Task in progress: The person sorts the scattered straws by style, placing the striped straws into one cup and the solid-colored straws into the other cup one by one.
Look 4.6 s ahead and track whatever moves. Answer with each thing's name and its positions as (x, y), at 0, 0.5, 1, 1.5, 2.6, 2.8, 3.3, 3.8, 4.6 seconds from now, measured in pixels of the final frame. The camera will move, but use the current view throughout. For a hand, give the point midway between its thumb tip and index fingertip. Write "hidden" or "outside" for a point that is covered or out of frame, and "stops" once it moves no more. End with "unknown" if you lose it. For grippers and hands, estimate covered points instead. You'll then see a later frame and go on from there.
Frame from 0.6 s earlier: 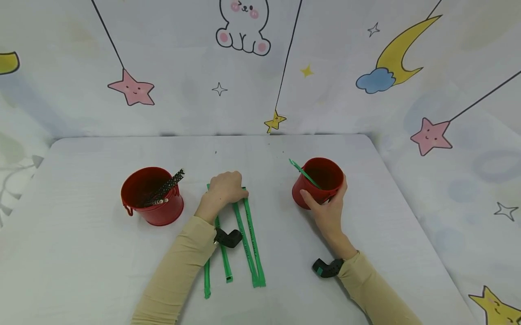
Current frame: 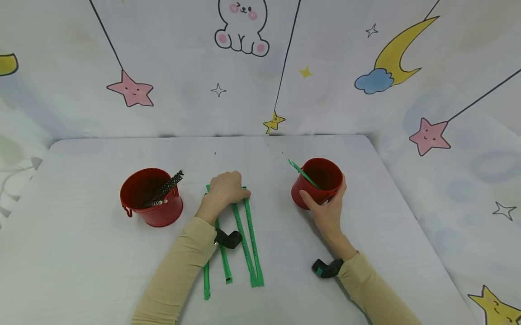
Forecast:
green wrapped straw: (252, 236) (253, 224) (263, 210) (279, 186) (293, 163) (292, 162) (292, 163) (291, 160) (295, 167)
left hand: (243, 192) (241, 185) (255, 169) (259, 151) (258, 145) (256, 144) (259, 144) (258, 143) (267, 150)

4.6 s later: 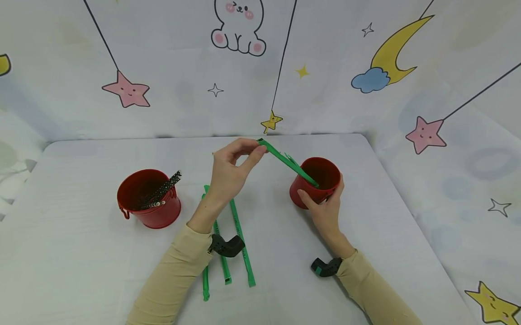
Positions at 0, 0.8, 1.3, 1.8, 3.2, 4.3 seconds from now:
green wrapped straw: (293, 166) (303, 173) stops
green wrapped straw: (241, 237) (241, 237) (241, 237) (241, 237) (241, 237) (230, 238)
left hand: (265, 150) (266, 150) (261, 152) (246, 163) (229, 190) (229, 190)

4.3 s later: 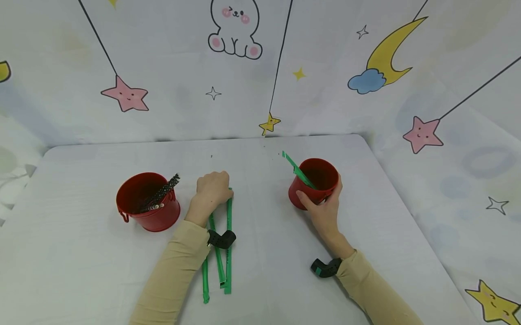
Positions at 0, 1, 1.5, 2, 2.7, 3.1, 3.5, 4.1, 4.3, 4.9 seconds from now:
green wrapped straw: (229, 240) (236, 232) (251, 229) (265, 218) (278, 188) (285, 172) (283, 167) (283, 164) (292, 173) (304, 181)
left hand: (228, 192) (239, 188) (250, 181) (258, 169) (251, 154) (249, 150) (247, 148) (251, 148) stops

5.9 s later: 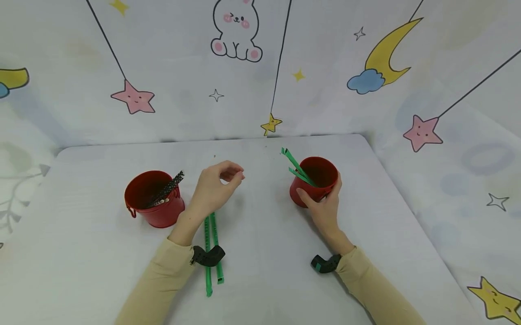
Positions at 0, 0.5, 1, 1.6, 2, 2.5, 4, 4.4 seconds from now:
green wrapped straw: (215, 235) (215, 235) (215, 235) (217, 234) (223, 234) (234, 231) (258, 224) (271, 198)
left hand: (243, 173) (221, 184) (213, 193) (211, 197) (213, 196) (218, 197) (248, 186) (252, 176)

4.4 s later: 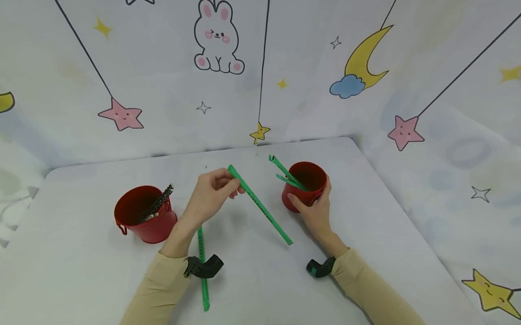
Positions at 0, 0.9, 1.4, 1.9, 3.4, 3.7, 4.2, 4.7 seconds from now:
green wrapped straw: (260, 205) (265, 176) (264, 172) (272, 176) (293, 180) stops
left hand: (241, 184) (239, 168) (237, 166) (248, 172) (259, 175) (259, 175) (257, 175) (245, 182)

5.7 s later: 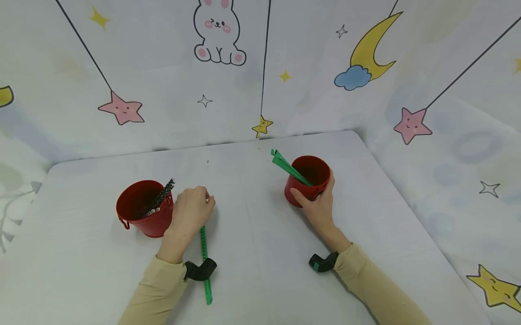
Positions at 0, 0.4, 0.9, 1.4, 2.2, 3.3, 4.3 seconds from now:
green wrapped straw: (204, 252) (204, 252) (205, 252) (219, 246) (217, 248) (233, 240) (246, 216)
left hand: (210, 200) (204, 207) (199, 209) (202, 209) (206, 212) (230, 200) (230, 177)

